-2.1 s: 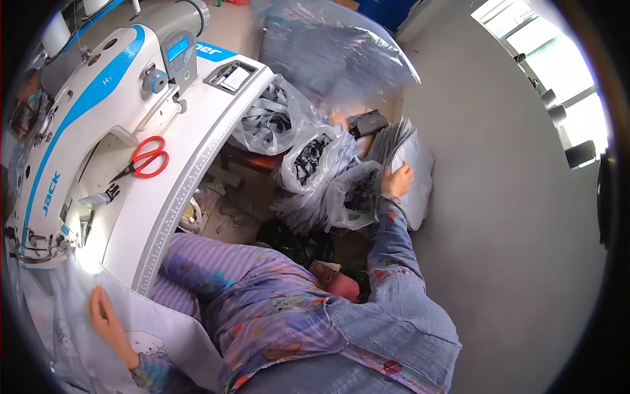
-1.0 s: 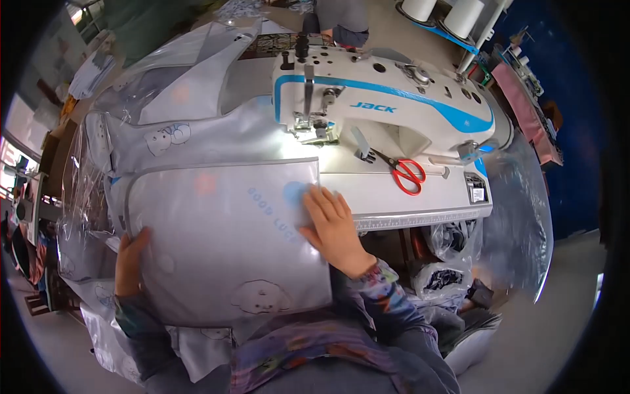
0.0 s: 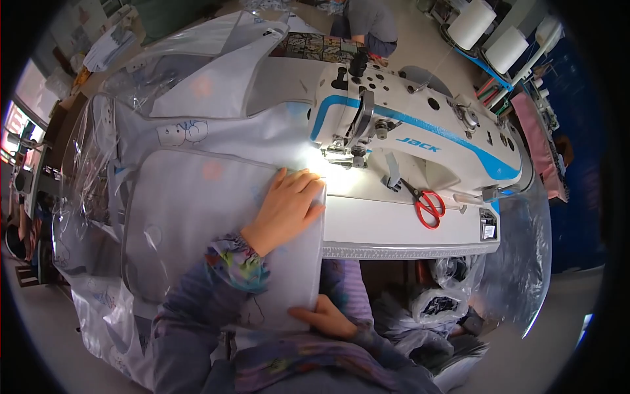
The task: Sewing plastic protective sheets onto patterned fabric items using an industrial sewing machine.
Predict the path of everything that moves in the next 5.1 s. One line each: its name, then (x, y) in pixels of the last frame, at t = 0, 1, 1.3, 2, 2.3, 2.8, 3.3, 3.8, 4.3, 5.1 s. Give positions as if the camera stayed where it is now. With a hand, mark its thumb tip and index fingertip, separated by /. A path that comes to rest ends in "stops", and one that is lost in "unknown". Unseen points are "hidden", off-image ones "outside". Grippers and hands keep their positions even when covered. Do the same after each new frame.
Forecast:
large grey cartoon-print fabric cover: (222, 130) (222, 130) (222, 130) (222, 130) (222, 130) (222, 130) (222, 130) (232, 110) (232, 108) (240, 99)
plastic-covered GOOD LUCK puppy panel: (219, 231) (228, 230) (228, 224) (244, 212) (238, 214) (238, 214) (228, 217) (227, 216) (228, 210) (235, 195)
plain grey fabric strap: hidden hidden hidden (465, 280) (442, 263) (323, 217) (271, 152) (260, 151) (257, 144) (253, 113)
left hand: (320, 206)/(324, 185) (322, 204)/(320, 175) (320, 194)/(316, 166) (307, 179)/(308, 161) (337, 245)/(349, 228) (265, 227)/(269, 231) (313, 182)/(319, 170) (313, 184)/(320, 170) (313, 176)/(317, 169) (317, 200)/(325, 186)
right hand: (292, 312)/(284, 310) (337, 189)/(330, 175) (333, 181)/(327, 169) (458, 280)/(456, 285) (428, 268)/(427, 268) (366, 216)/(363, 218) (335, 178)/(343, 179) (329, 179)/(327, 177) (347, 199)/(348, 194) (309, 302)/(303, 269)

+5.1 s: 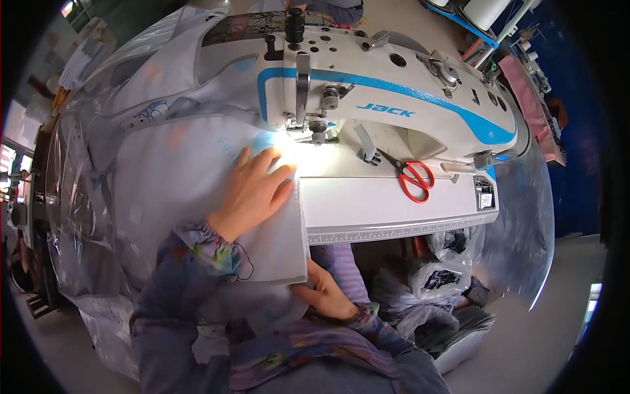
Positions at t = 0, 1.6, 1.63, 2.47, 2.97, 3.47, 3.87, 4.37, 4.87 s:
large grey cartoon-print fabric cover: (177, 98) (176, 96) (177, 95) (176, 93) (144, 97) (163, 88) (158, 79) (174, 219) (117, 159)
plastic-covered GOOD LUCK puppy panel: (205, 192) (217, 187) (218, 187) (212, 182) (187, 189) (197, 167) (186, 144) (181, 118) (168, 141)
left hand: (286, 185)/(292, 169) (161, 264)/(149, 254) (152, 262)/(140, 254) (145, 271)/(137, 265) (121, 252)/(112, 248) (79, 212)/(81, 209) (77, 190)/(76, 188) (74, 153)/(73, 145) (262, 58)/(271, 48)
right hand: (292, 293)/(282, 259) (298, 214)/(284, 188) (299, 214)/(286, 187) (291, 214)/(276, 190) (290, 214)/(277, 188) (291, 214)/(280, 183) (300, 205)/(283, 179) (279, 200)/(273, 170) (283, 196)/(276, 164)

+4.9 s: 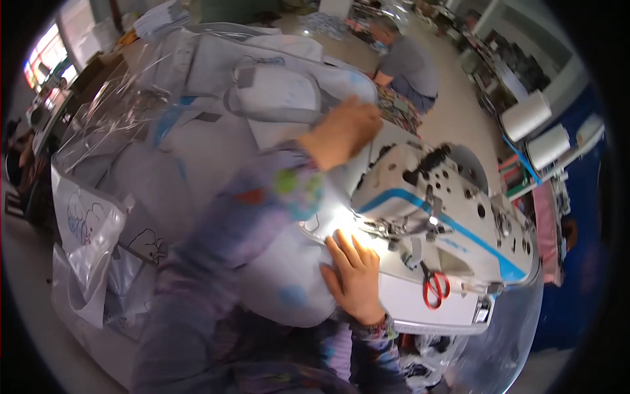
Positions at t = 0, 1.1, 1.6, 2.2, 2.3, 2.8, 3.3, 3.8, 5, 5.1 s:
large grey cartoon-print fabric cover: (177, 158) (202, 237) (210, 229) (211, 229) (213, 229) (216, 222) (222, 209) (233, 200) (242, 188) (241, 188)
plastic-covered GOOD LUCK puppy panel: (236, 167) (266, 151) (271, 153) (269, 151) (271, 150) (272, 145) (272, 135) (283, 128) (276, 116) (276, 116)
left hand: (357, 132)/(368, 126) (334, 230)/(334, 223) (335, 239)/(342, 236) (331, 240)/(339, 234) (332, 237)/(340, 232) (338, 233)/(338, 225) (333, 229)/(336, 220) (263, 288)/(280, 281) (333, 255)/(335, 250) (334, 255)/(335, 249)
right hand: (326, 269)/(332, 238) (352, 246)/(355, 245) (361, 246)/(369, 241) (357, 246)/(358, 238) (355, 248)/(355, 239) (352, 247)/(351, 234) (354, 251)/(351, 234) (351, 261)/(346, 238) (305, 329)/(302, 312) (296, 336)/(292, 320)

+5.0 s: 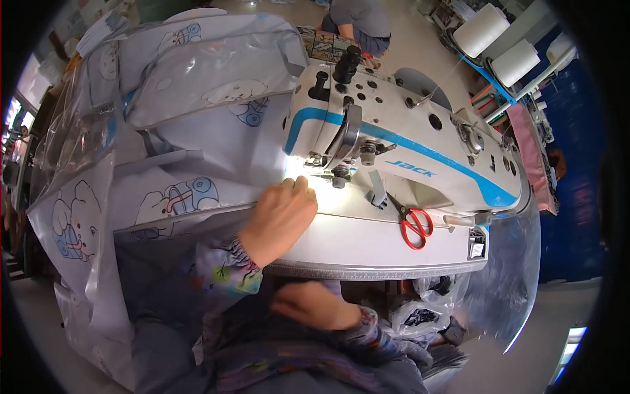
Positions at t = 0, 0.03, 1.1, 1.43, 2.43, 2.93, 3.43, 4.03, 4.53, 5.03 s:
large grey cartoon-print fabric cover: (192, 163) (191, 163) (202, 198) (198, 194) (196, 188) (191, 198) (185, 172) (206, 212) (203, 218) (201, 201)
plastic-covered GOOD LUCK puppy panel: (207, 84) (206, 83) (208, 99) (208, 90) (209, 71) (204, 70) (209, 60) (214, 60) (221, 57) (213, 44)
left hand: (297, 209)/(297, 203) (297, 209)/(297, 203) (292, 252)/(301, 231) (292, 235)/(294, 225) (285, 172)/(289, 167) (293, 209)/(296, 206) (282, 168)/(285, 165) (191, 276)/(181, 270) (140, 240)/(119, 246) (147, 186)/(126, 192)
right hand: (285, 293)/(279, 276) (278, 302)/(272, 285) (323, 226)/(315, 209) (325, 212)/(314, 195) (329, 201)/(324, 183) (326, 215)/(316, 196) (309, 208)/(309, 187) (299, 306)/(296, 267) (288, 326)/(284, 289) (288, 319)/(286, 284)

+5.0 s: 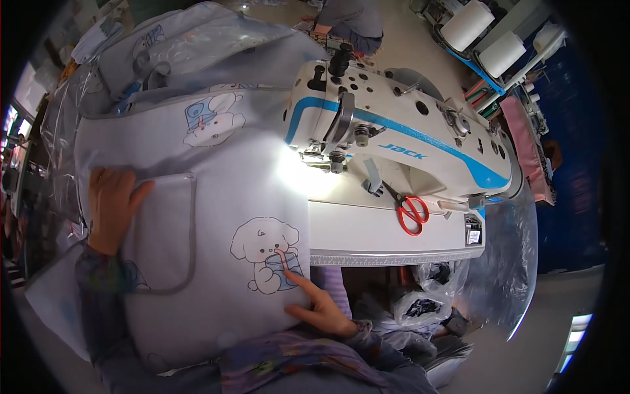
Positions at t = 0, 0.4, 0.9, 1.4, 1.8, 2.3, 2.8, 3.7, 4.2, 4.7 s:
large grey cartoon-print fabric cover: (202, 192) (188, 181) (203, 149) (187, 179) stops
short grey strap with black buckle: (373, 178) (373, 178) (373, 178) (372, 187) (366, 213) (321, 231) (310, 224) (326, 226) (311, 206) (299, 192)
left hand: (147, 184)/(127, 190) (155, 143)/(137, 145) (159, 103)/(152, 102) (246, 195)/(256, 171) (336, 223)/(351, 205) (325, 223)/(327, 219) (316, 222)/(307, 209) (319, 218)/(319, 230) (300, 206)/(299, 200) (287, 208)/(295, 198)
right hand: (289, 310)/(285, 275) (287, 314)/(282, 279) (280, 296)/(280, 259) (371, 190)/(378, 178) (358, 209)/(351, 206) (323, 222)/(320, 212) (318, 224)/(317, 212) (341, 226)/(335, 208) (324, 204)/(322, 206) (307, 194)/(313, 195)

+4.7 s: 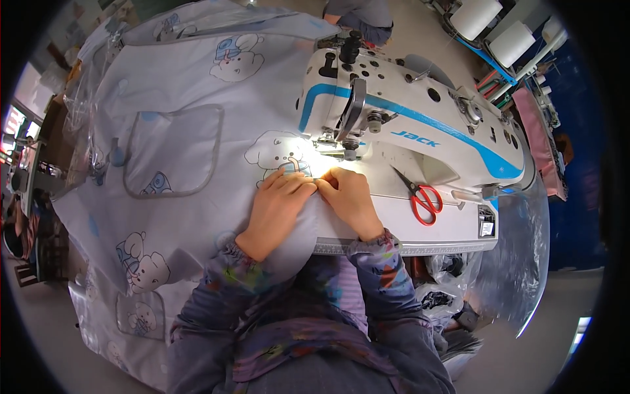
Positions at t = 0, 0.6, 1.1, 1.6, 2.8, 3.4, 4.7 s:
large grey cartoon-print fabric cover: (197, 167) (198, 158) (200, 148) (208, 147) (205, 128) (205, 121) (181, 156)
short grey strap with black buckle: (313, 180) (311, 169) (303, 147) (290, 141) hidden hidden hidden
left hand: (301, 196)/(309, 185) (300, 188)/(309, 179) (302, 170)/(309, 162) (275, 289)/(297, 283) (244, 225)/(263, 217) (259, 195)/(278, 178) (127, 203)/(116, 173)
right hand: (321, 182)/(327, 183) (334, 184)/(331, 172) (340, 179)/(335, 169) (314, 203)/(313, 170) (316, 204)/(314, 172) (314, 203)/(313, 167) (173, 303)/(168, 299)

